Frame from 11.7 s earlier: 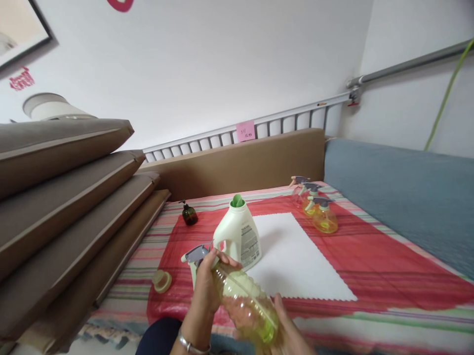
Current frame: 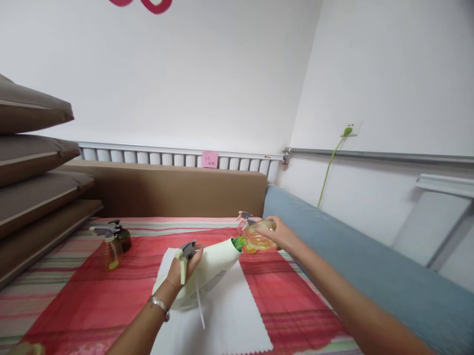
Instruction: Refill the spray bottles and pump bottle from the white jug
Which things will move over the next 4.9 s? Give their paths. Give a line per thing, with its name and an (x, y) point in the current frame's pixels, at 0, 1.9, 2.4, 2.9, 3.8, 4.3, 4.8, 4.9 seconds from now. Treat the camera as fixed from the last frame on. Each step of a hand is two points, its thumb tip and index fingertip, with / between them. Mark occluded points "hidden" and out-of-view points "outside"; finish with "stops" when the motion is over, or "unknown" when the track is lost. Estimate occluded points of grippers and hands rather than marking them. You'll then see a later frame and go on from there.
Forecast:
white detergent jug: (211, 268) (179, 270) stops
large yellow spray bottle: (261, 237) hidden (214, 339) (187, 344) (194, 351) outside outside outside
grey and green spray head: (187, 254) (98, 289) (71, 318) (113, 337) (78, 344) (102, 328) (103, 332) (103, 335)
left hand: (202, 250)/(204, 248) (122, 268)/(136, 263) (111, 275)/(130, 258) (156, 297)/(178, 285) (134, 300)/(161, 287) (150, 293)/(174, 289) (153, 297)/(176, 297) (154, 304)/(174, 311)

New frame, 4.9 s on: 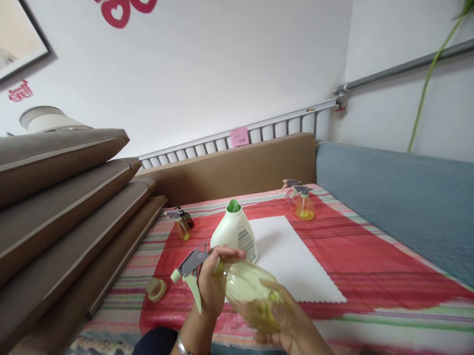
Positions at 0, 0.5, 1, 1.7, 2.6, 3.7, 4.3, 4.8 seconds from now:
large yellow spray bottle: (252, 291) (247, 309) (248, 317) (241, 305) (236, 303) (235, 306) (243, 301) (245, 296)
grey and green spray head: (191, 265) (196, 265) (197, 265) (192, 266) (188, 263) (187, 266) (193, 262) (192, 253)
left hand: (217, 250)/(233, 255) (223, 254)/(233, 272) (223, 259)/(233, 278) (218, 256)/(228, 272) (213, 253)/(221, 267) (210, 256)/(219, 269) (211, 259)/(217, 247) (207, 255)/(215, 250)
right hand: (270, 296)/(254, 282) (265, 299)/(233, 317) (264, 290)/(230, 313) (258, 313)/(233, 306) (254, 313)/(240, 285) (257, 325)/(236, 287) (265, 300)/(244, 288) (246, 333)/(260, 279)

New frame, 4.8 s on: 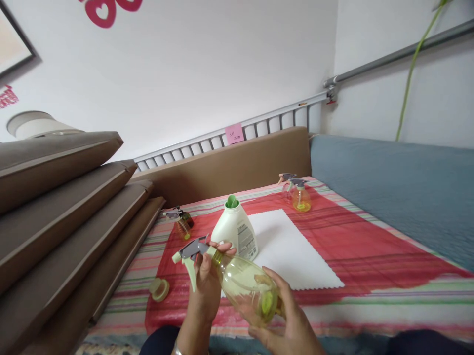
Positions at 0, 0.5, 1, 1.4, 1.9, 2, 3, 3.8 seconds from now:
grey and green spray head: (193, 250) (197, 249) (203, 253) (200, 252) (213, 252) (208, 249) (205, 248) (209, 247)
left hand: (208, 251)/(216, 246) (211, 252)/(220, 247) (217, 258)/(219, 248) (217, 258)/(220, 247) (217, 260)/(223, 249) (216, 258)/(220, 249) (212, 256)/(217, 248) (216, 255)/(223, 247)
right hand: (250, 323)/(262, 271) (257, 323)/(260, 270) (271, 270)/(246, 277) (270, 303)/(252, 273) (268, 279)/(243, 288) (266, 302)/(252, 275) (268, 282)/(249, 275) (267, 279)/(238, 296)

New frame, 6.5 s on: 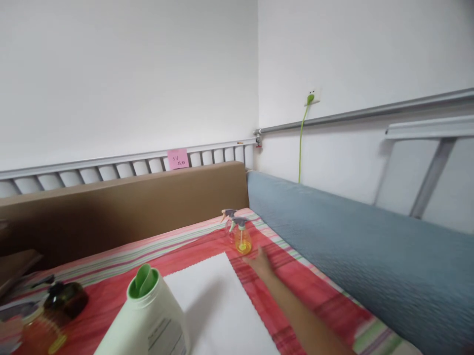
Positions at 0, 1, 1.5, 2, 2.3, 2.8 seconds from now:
round yellow spray bottle: (242, 240) outside hidden hidden hidden hidden

